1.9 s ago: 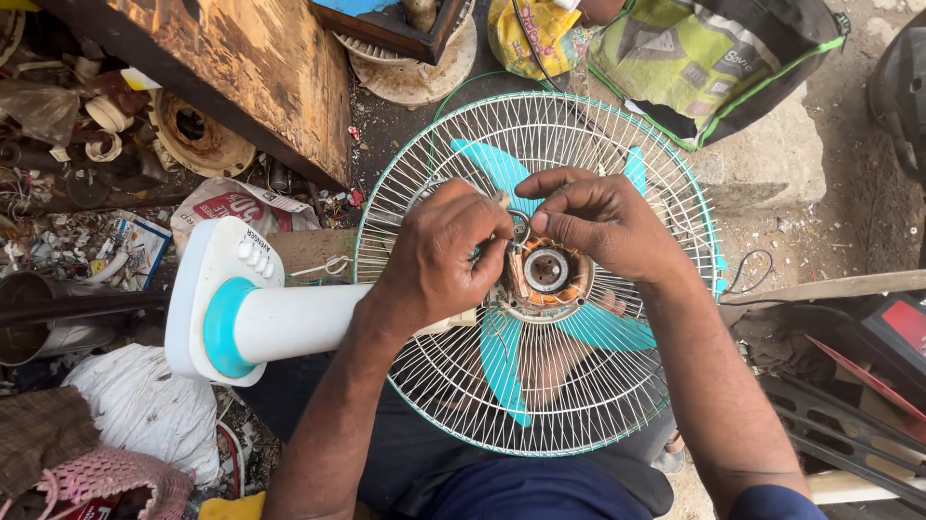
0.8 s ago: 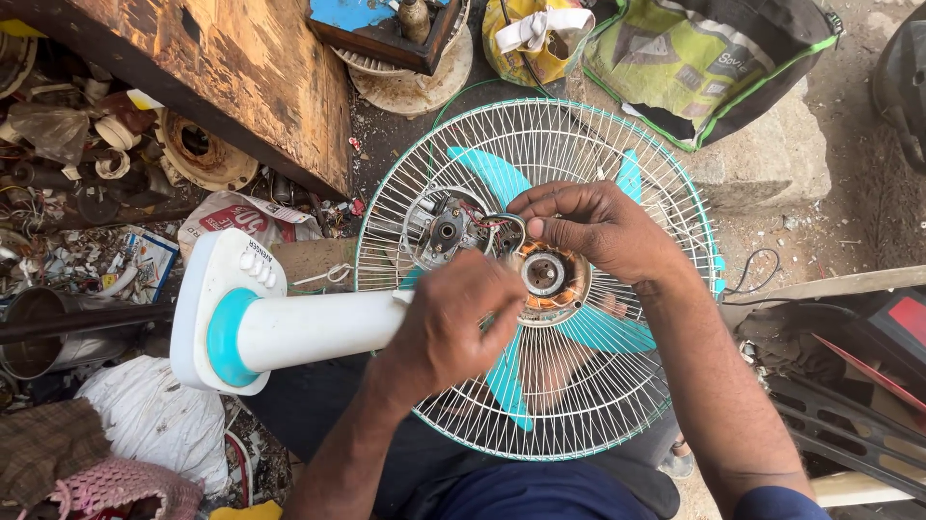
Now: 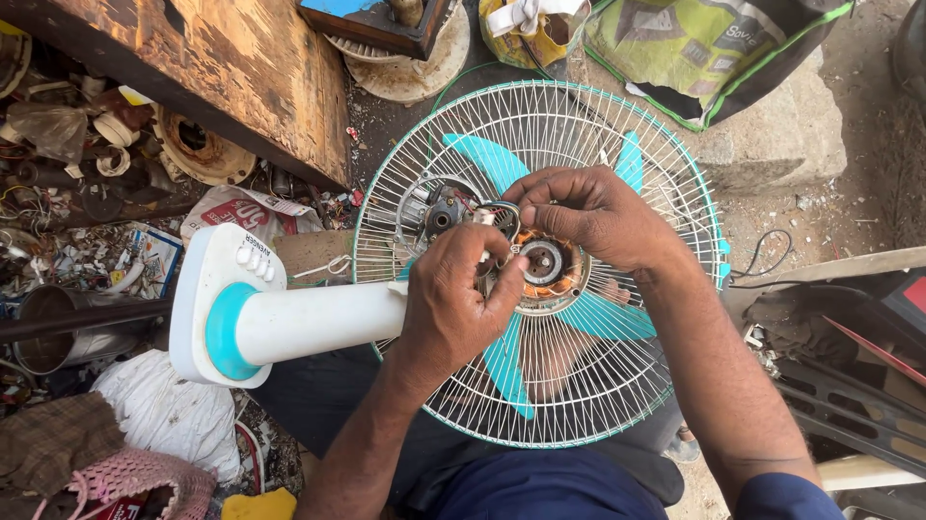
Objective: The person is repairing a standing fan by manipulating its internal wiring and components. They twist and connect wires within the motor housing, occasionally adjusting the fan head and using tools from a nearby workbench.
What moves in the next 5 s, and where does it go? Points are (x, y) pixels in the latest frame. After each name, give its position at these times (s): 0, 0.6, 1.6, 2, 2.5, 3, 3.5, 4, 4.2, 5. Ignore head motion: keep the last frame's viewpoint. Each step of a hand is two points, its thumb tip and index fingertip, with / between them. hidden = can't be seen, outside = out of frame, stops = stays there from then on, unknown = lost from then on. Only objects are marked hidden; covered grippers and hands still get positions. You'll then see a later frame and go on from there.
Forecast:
white and turquoise table fan: (518, 274) (516, 276) (518, 280) (520, 282) (519, 282) (519, 282) (520, 282) (500, 271) stops
left hand: (520, 264)/(499, 253) (555, 330)/(545, 323) (514, 227)/(519, 213) (492, 225)/(501, 222) (488, 235)/(501, 221) (513, 224)/(519, 218) (484, 225)/(504, 223) (465, 241)/(466, 227) (440, 350)/(447, 336) (358, 352)/(364, 337)
right hand: (527, 218)/(520, 222) (528, 218)/(520, 218) (524, 225)/(515, 222) (524, 222)/(516, 222) (524, 222)/(516, 222) (525, 229)/(512, 223) (526, 226)/(521, 227) (536, 211)/(527, 198) (545, 196)/(541, 176) (566, 148)/(567, 135)

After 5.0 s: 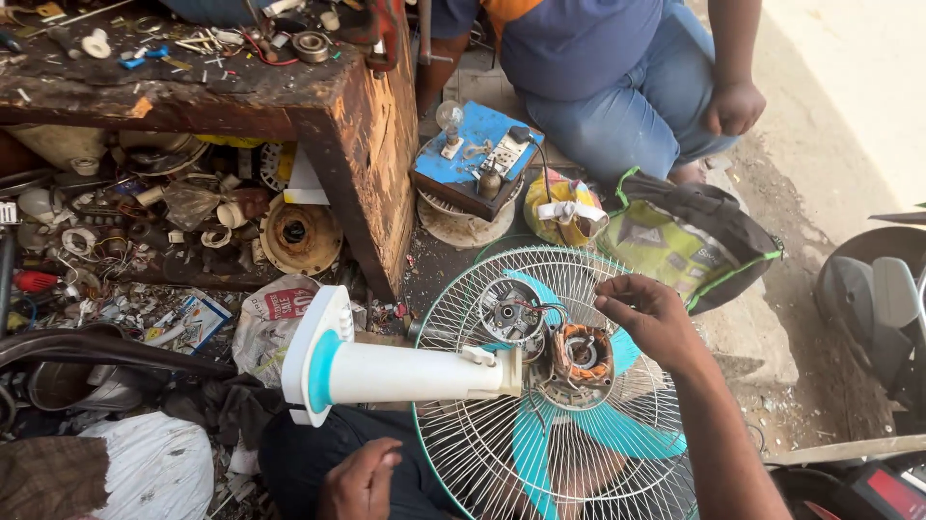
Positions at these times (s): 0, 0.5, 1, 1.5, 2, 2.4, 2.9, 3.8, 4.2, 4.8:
left hand: (390, 443)/(398, 430) (348, 430)/(352, 416) (330, 426)/(341, 413) (327, 434)/(334, 419) (335, 458)/(341, 445) (344, 422)/(355, 415) (338, 423)/(351, 418) (333, 454)/(344, 452) (326, 448)/(341, 441) (318, 437)/(335, 427)
right hand: (597, 299)/(597, 292) (689, 432)/(746, 395) (650, 410)/(704, 370) (645, 397)/(685, 353) (647, 395)/(700, 350) (659, 399)/(713, 359) (657, 403)/(713, 368) (649, 397)/(728, 353) (678, 377)/(875, 312) (532, 472)/(550, 390)

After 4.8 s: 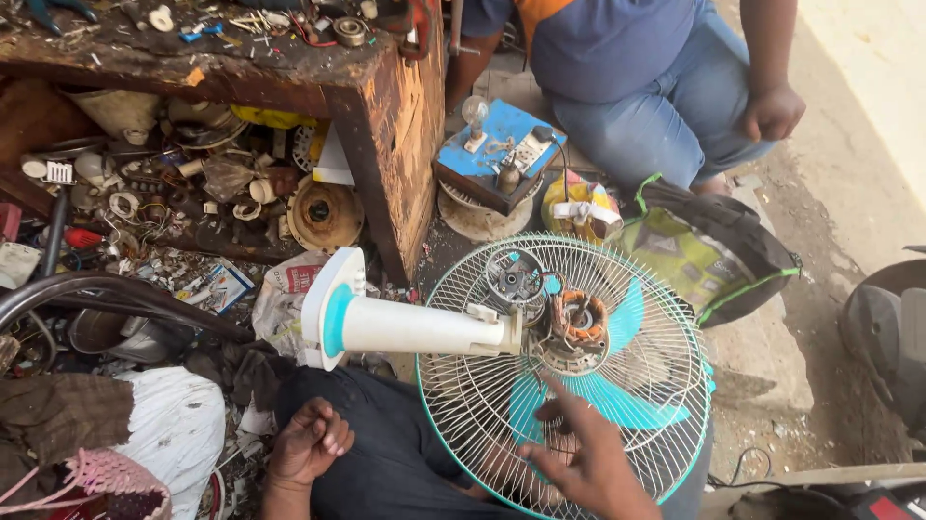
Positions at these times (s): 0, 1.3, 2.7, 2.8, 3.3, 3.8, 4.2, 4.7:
white and turquoise table fan: (547, 341) (547, 341) (547, 341) (547, 341) (550, 343) (562, 352) (549, 340) (551, 316)
left hand: (326, 391)/(343, 384) (346, 393)/(357, 388) (223, 369)/(223, 350) (269, 337)/(262, 322) (351, 377)/(342, 366) outside (369, 433)/(374, 417) outside
right hand: (525, 449)/(548, 374) (649, 369)/(776, 288) (671, 447)/(744, 416) (655, 435)/(706, 396) (647, 438)/(692, 408) (683, 361)/(687, 335) (655, 306)/(659, 276) (599, 253)/(626, 242)

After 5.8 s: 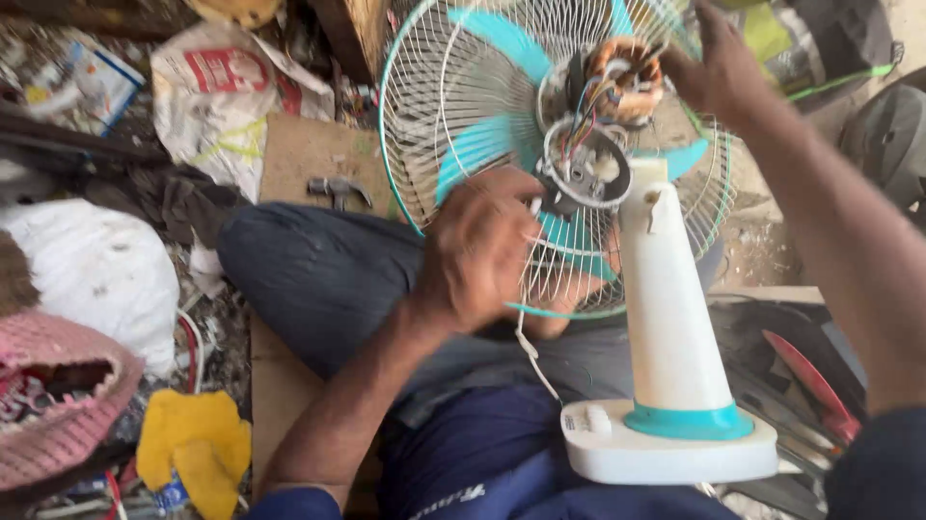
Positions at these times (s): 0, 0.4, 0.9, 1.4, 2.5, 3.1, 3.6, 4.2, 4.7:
white and turquoise table fan: (593, 137) (598, 132) (595, 103) (611, 123) (574, 233) (589, 225) (584, 222) (599, 227) (595, 232)
left hand: (537, 242)/(532, 228) (520, 201)/(510, 191) (529, 118)/(514, 120) (551, 185)/(537, 181) (475, 294)/(471, 290) (517, 239)/(522, 223) (509, 248)/(519, 229) (590, 258)/(586, 225) (570, 232)/(563, 231)
right hand: (624, 17)/outside (635, 293)/(677, 197) (620, 207)/(656, 120) (654, 245)/(687, 127) (664, 395)/(679, 273) (659, 292)/(671, 235) (591, 252)/(593, 217) (595, 252)/(605, 218) (597, 258)/(604, 227)

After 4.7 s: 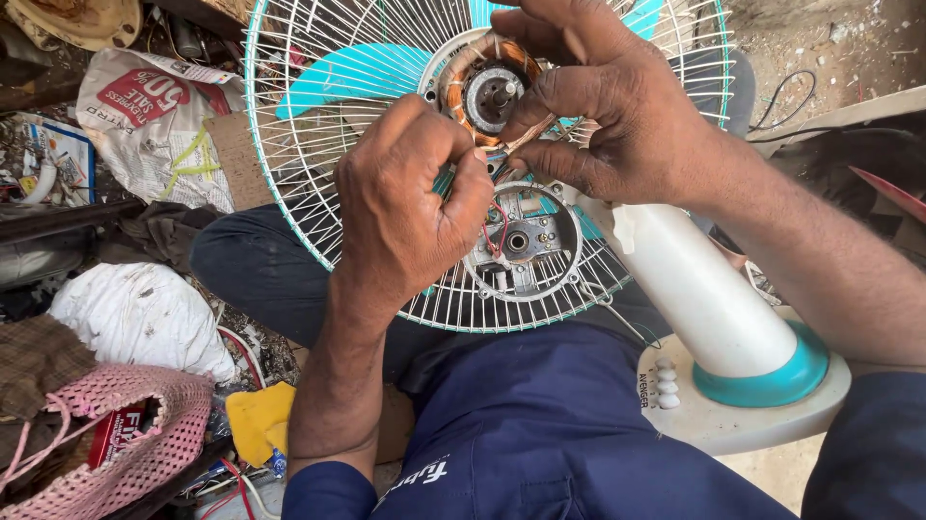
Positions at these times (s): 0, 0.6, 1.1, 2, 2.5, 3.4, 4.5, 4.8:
left hand: (473, 155)/(460, 158) (485, 153)/(473, 145) (283, 184)/(266, 157) unknown
right hand: (517, 175)/(507, 135) (512, 166)/(510, 130) (522, 144)/(518, 111) (525, 133)/(524, 104) (515, 134)/(519, 100) (532, 144)/(521, 119) (517, 155)/(517, 122) (523, 163)/(522, 125)

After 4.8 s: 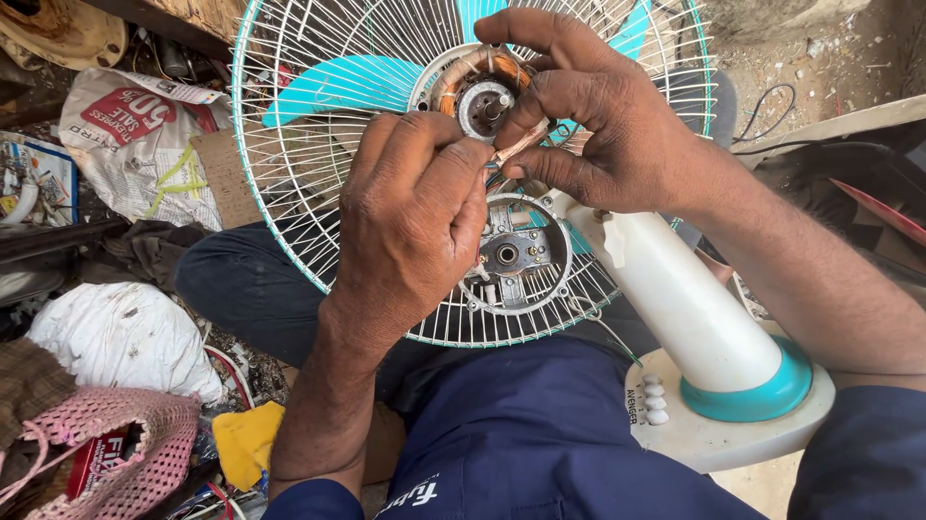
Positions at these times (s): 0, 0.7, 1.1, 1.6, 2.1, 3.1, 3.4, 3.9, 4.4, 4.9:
left hand: (481, 175)/(481, 150) (484, 183)/(476, 149) (476, 170)/(471, 149) (485, 173)/(485, 144) (475, 172)/(470, 123) (449, 157)/(441, 138) (455, 165)/(447, 146) (462, 199)/(469, 176) (454, 185)/(456, 174) (500, 203)/(486, 166)
right hand: (513, 182)/(511, 143) (508, 178)/(504, 139) (544, 159)/(535, 113) (514, 179)/(502, 139) (514, 177)/(504, 143) stops

